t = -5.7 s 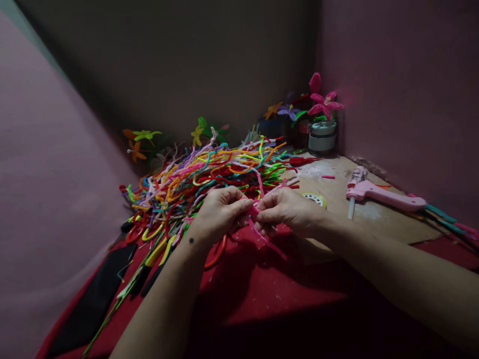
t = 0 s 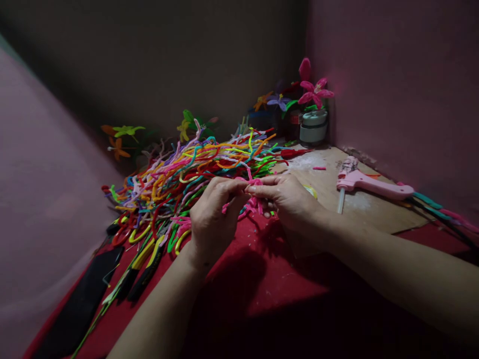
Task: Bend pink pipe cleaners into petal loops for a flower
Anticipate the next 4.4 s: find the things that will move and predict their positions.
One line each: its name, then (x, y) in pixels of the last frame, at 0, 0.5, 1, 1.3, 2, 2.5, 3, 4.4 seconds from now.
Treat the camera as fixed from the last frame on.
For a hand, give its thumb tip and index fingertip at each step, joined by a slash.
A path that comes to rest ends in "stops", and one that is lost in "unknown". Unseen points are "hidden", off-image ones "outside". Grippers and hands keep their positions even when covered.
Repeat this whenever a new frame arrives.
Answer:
pink pipe cleaner petal: (254, 196) (257, 187) (254, 193) (252, 191) (250, 187) (256, 190) (256, 190) (246, 185)
left hand: (246, 198)/(249, 189) (255, 209)/(268, 195) (251, 200)/(245, 178) (248, 202)/(246, 179) (256, 198)/(241, 174) (251, 217)/(258, 215) (256, 194)/(256, 208) (252, 202)/(248, 202)
right hand: (248, 189)/(250, 195) (252, 195)/(257, 199) (250, 191)/(247, 192) (247, 193)/(244, 192) (253, 186)/(249, 182) (257, 177)/(261, 182) (252, 182)/(256, 188) (248, 188)/(252, 190)

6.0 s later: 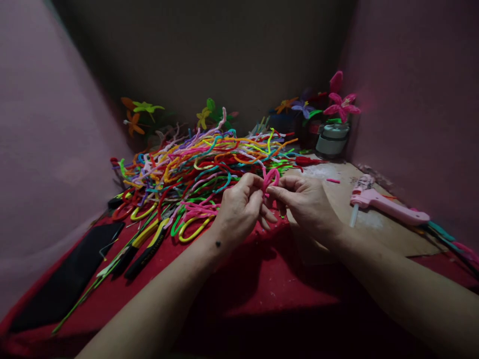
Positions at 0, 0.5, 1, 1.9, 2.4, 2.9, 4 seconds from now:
pink pipe cleaner petal: (270, 181) (270, 179) (272, 179) (272, 187) (270, 190) stops
left hand: (265, 194)/(269, 189) (268, 192)/(270, 189) (269, 192)/(271, 189) (268, 198)/(266, 203) (268, 205)/(266, 211) (265, 205)/(263, 211) (272, 199)/(265, 208)
right hand: (268, 188)/(274, 199) (271, 185)/(278, 196) (271, 186)/(277, 194) (269, 184)/(271, 196) (264, 188)/(267, 200) (265, 189)/(266, 198) (274, 180)/(277, 186)

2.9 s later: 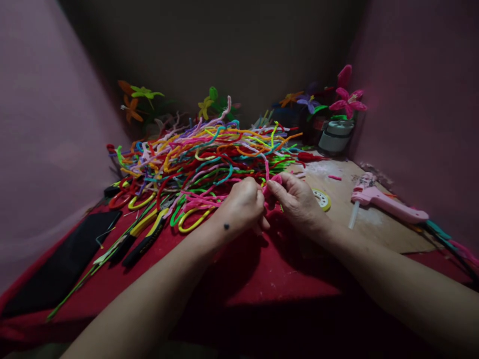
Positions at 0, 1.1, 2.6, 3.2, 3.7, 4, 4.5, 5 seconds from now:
pink pipe cleaner petal: (272, 184) (275, 185) (271, 184) (272, 178) (271, 172) (277, 175) stops
left hand: (268, 198)/(266, 203) (276, 192)/(268, 200) (277, 192)/(269, 198) (275, 186)/(267, 187) (270, 179)/(266, 183) (266, 188)/(269, 190) (265, 185)/(268, 189) (274, 178)/(268, 184)
right hand: (269, 181)/(269, 191) (280, 172)/(281, 179) (275, 175)/(275, 184) (276, 172)/(275, 183) (272, 177)/(270, 181) (276, 186)/(278, 189) (274, 188)/(274, 187) (276, 185)/(274, 187)

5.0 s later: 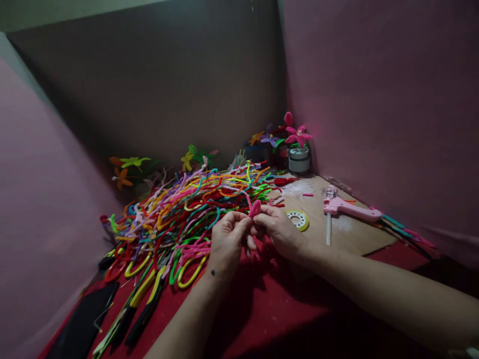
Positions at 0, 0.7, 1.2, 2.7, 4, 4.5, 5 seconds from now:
pink pipe cleaner petal: (254, 210) (253, 213) (255, 218) (255, 209) (250, 227) (246, 230) (245, 228)
left hand: (252, 217)/(249, 222) (252, 218)/(248, 225) (258, 221)/(255, 235) (251, 223)/(251, 223) (254, 225)/(249, 233) (249, 231)/(246, 239) (247, 227)/(245, 234)
right hand: (255, 222)/(254, 224) (251, 217)/(250, 219) (253, 212)/(253, 218) (249, 214)/(253, 223) (253, 243)/(257, 247) (251, 245)/(250, 250) (247, 241)/(256, 249)

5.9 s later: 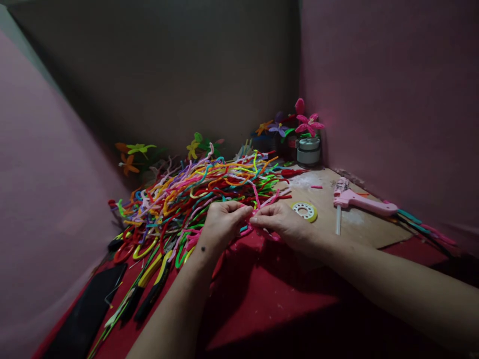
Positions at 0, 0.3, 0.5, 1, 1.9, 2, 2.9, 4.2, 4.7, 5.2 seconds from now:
pink pipe cleaner petal: (251, 218) (252, 217) (252, 209) (258, 202) (263, 199) (264, 197) (263, 198) (264, 196) (270, 194) (271, 192)
left hand: (255, 210)/(250, 223) (252, 208)/(253, 214) (248, 200)/(248, 206) (259, 211)/(263, 215) (264, 215)/(262, 222) (264, 212)/(265, 220) (264, 212)/(264, 222) (269, 211)/(263, 224) (271, 218)/(263, 227) (270, 225)/(258, 233)
right hand: (251, 222)/(261, 233) (251, 225)/(263, 233) (254, 214)/(264, 224) (259, 209)/(259, 210) (259, 206)/(269, 213) (259, 203)/(269, 211) (261, 205)/(268, 212) (260, 201)/(262, 205) (263, 198)/(265, 201) (266, 193)/(270, 195)

